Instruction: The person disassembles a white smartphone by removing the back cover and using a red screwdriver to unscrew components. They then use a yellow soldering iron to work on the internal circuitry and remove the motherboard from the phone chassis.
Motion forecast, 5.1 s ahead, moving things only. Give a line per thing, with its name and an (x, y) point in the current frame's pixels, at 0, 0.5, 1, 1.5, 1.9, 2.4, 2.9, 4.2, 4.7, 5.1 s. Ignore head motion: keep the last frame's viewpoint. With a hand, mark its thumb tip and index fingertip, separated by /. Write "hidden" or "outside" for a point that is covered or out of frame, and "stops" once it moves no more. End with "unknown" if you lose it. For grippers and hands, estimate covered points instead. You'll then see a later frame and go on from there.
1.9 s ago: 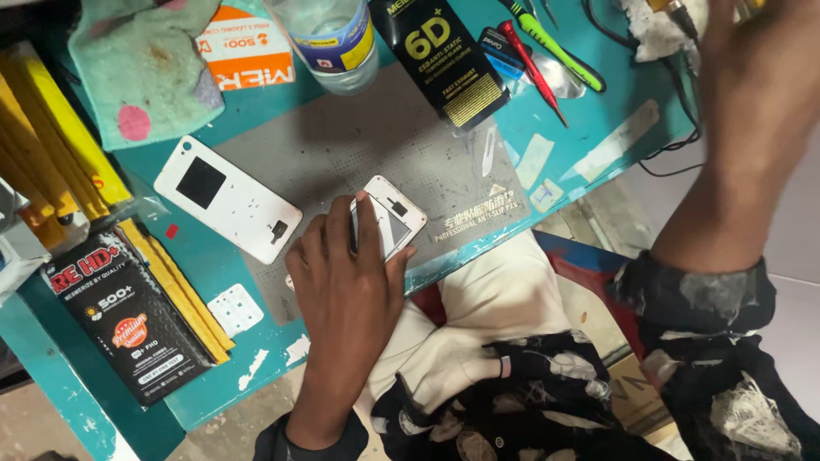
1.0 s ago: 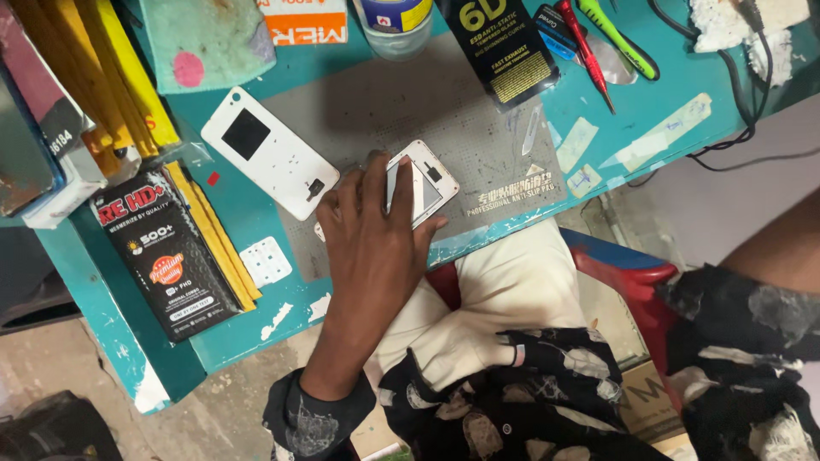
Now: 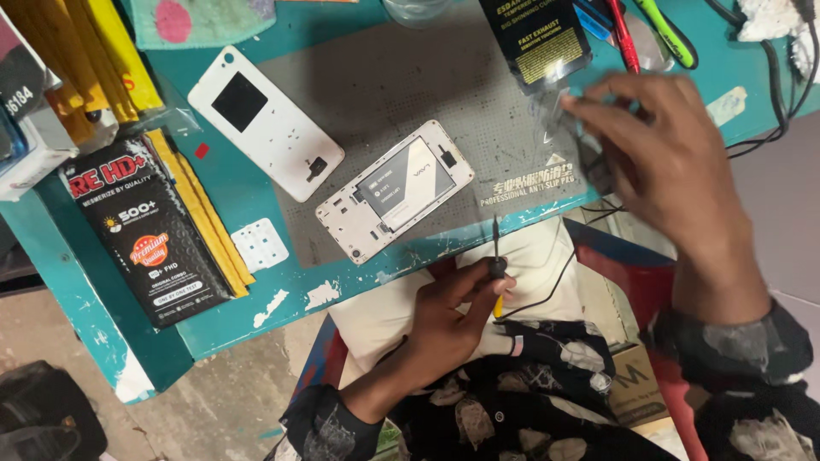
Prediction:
small thin metal blade: (548, 123) (558, 121) (566, 121) (591, 111) (532, 205) (522, 199) (515, 200) (526, 208) (522, 198) (519, 216)
left hand: (502, 287)/(506, 272) (493, 277)/(499, 267) (492, 280)/(495, 257) (501, 288)/(502, 277) (501, 293)/(509, 284) (500, 295)/(509, 284) (501, 288)/(506, 283) (505, 289)/(500, 291) (505, 291)/(500, 286) (505, 292)/(496, 284)
right hand: (601, 140)/(577, 116) (584, 123)/(587, 109) (583, 133)/(598, 121) (590, 133)/(589, 118) (542, 212)/(538, 202) (527, 209)/(523, 204) (520, 210)/(520, 203) (531, 212)/(529, 210) (526, 207)/(526, 203) (523, 214)/(522, 208)

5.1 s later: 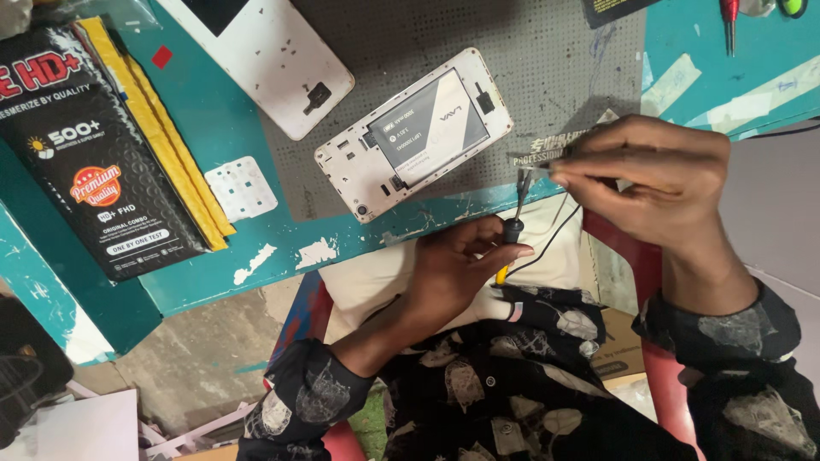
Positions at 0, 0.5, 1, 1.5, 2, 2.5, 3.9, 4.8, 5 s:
small thin metal blade: (545, 165) (548, 174) (553, 166) (553, 147) (549, 156) (547, 164) (547, 168) (553, 150) (549, 170)
left hand: (522, 253)/(512, 243) (529, 250)/(511, 247) (524, 249)/(519, 244) (501, 241)/(515, 241) (506, 241)/(525, 241) (507, 240)/(523, 242) (519, 246)/(515, 239) stops

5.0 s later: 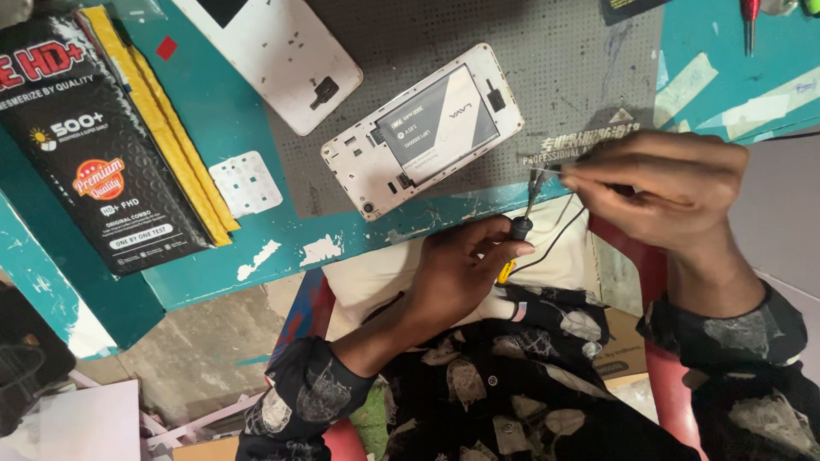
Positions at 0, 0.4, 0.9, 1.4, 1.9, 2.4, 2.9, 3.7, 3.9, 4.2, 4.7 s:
small thin metal blade: (555, 172) (560, 165) (557, 150) (558, 150) (557, 163) (556, 172) (557, 164) (560, 155) (558, 165) (559, 153) (556, 174)
left hand: (526, 248)/(517, 241) (530, 250)/(514, 240) (535, 249)/(517, 245) (527, 248)/(520, 247) (504, 241)/(522, 241) (509, 237)/(528, 237) (506, 238)/(526, 239) (517, 242)/(523, 240) (523, 246)/(520, 243) (529, 250)/(519, 243) (531, 250)/(521, 246)

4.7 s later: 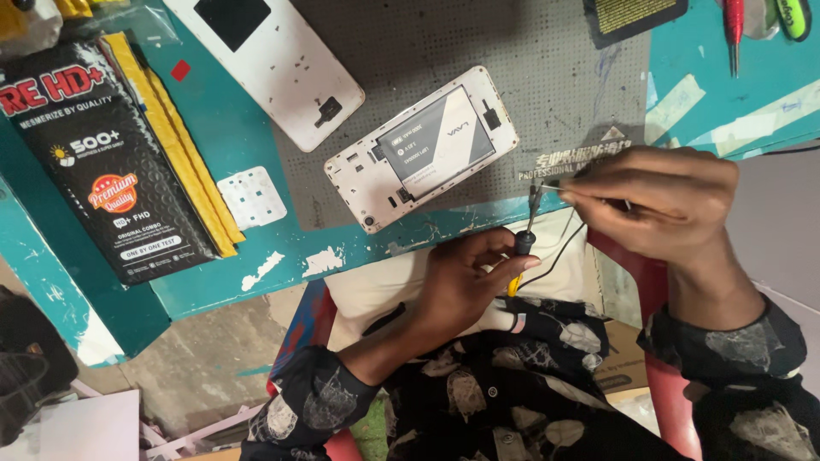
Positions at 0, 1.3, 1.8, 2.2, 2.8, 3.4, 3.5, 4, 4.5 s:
small thin metal blade: (555, 188) (556, 186) (552, 183) (553, 185) (555, 185) (556, 190) (553, 193) (561, 165) (558, 164)
left hand: (532, 261)/(522, 257) (529, 260)/(517, 253) (528, 259)/(514, 251) (528, 259)/(516, 252) (528, 260)/(519, 251) (531, 260)/(519, 253) (530, 260)/(518, 254) (525, 258)/(515, 251) (511, 251)/(524, 251)

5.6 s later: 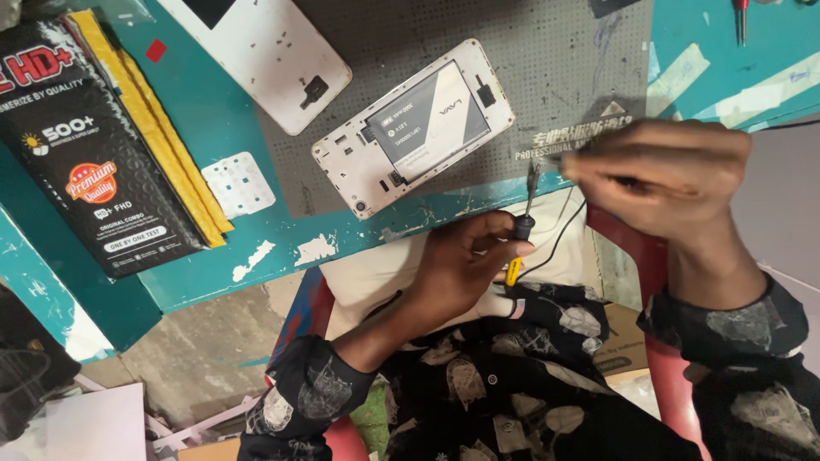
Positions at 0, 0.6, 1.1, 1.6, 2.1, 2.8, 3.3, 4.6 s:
small thin metal blade: (556, 160) (555, 172) (554, 181) (552, 175) (551, 173) (554, 153) (554, 155) (600, 136)
right hand: (578, 162)/(578, 159) (572, 166)/(575, 157) (571, 172)/(574, 167) (575, 173)/(578, 169) (574, 172)/(576, 168) (571, 169)/(576, 163) (572, 170)/(574, 165) (640, 136)/(642, 127)

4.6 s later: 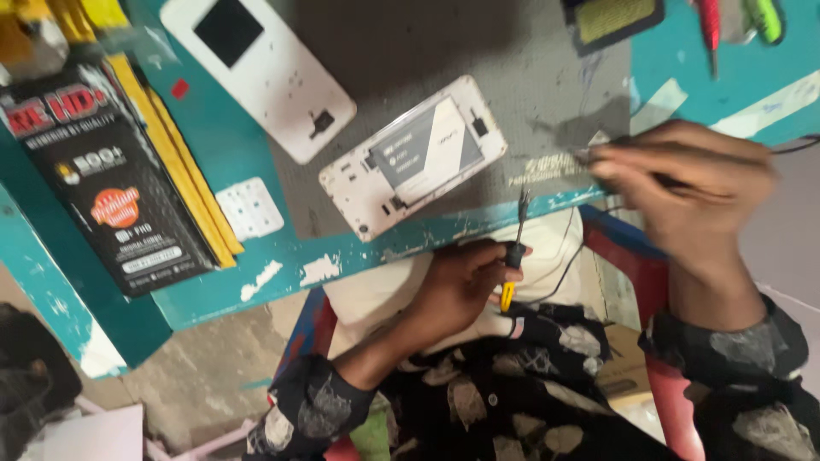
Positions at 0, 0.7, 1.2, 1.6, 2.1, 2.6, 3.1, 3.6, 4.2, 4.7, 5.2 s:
yellow soldering iron: (515, 255) (519, 254) (521, 256) (521, 261) (527, 263) (526, 269) (532, 289) (609, 216) (665, 143) (626, 169) (631, 181)
white smartphone with exposed battery: (413, 158) (413, 158) (413, 158) (413, 158) (413, 158) (413, 158) (413, 158) (413, 158) (419, 169) (421, 174) (418, 183)
left hand: (515, 272)/(521, 258) (517, 269)/(531, 256) (520, 275)/(533, 263) (525, 278)/(530, 271) (525, 283)/(531, 277) (524, 289)/(532, 282) (516, 306)/(532, 294) (517, 290)/(489, 240) (477, 210)/(448, 122) (464, 198)/(451, 126) (442, 165)/(439, 133)
right hand: (621, 156)/(622, 148) (805, 109)/(810, 93) (576, 266)/(568, 248) (560, 273)/(548, 257) (544, 285)/(530, 272) (536, 293)/(519, 286) (538, 285)/(521, 289) (575, 242)/(591, 221) (691, 183)/(683, 147) (610, 166)/(629, 154) (622, 192)/(651, 177)

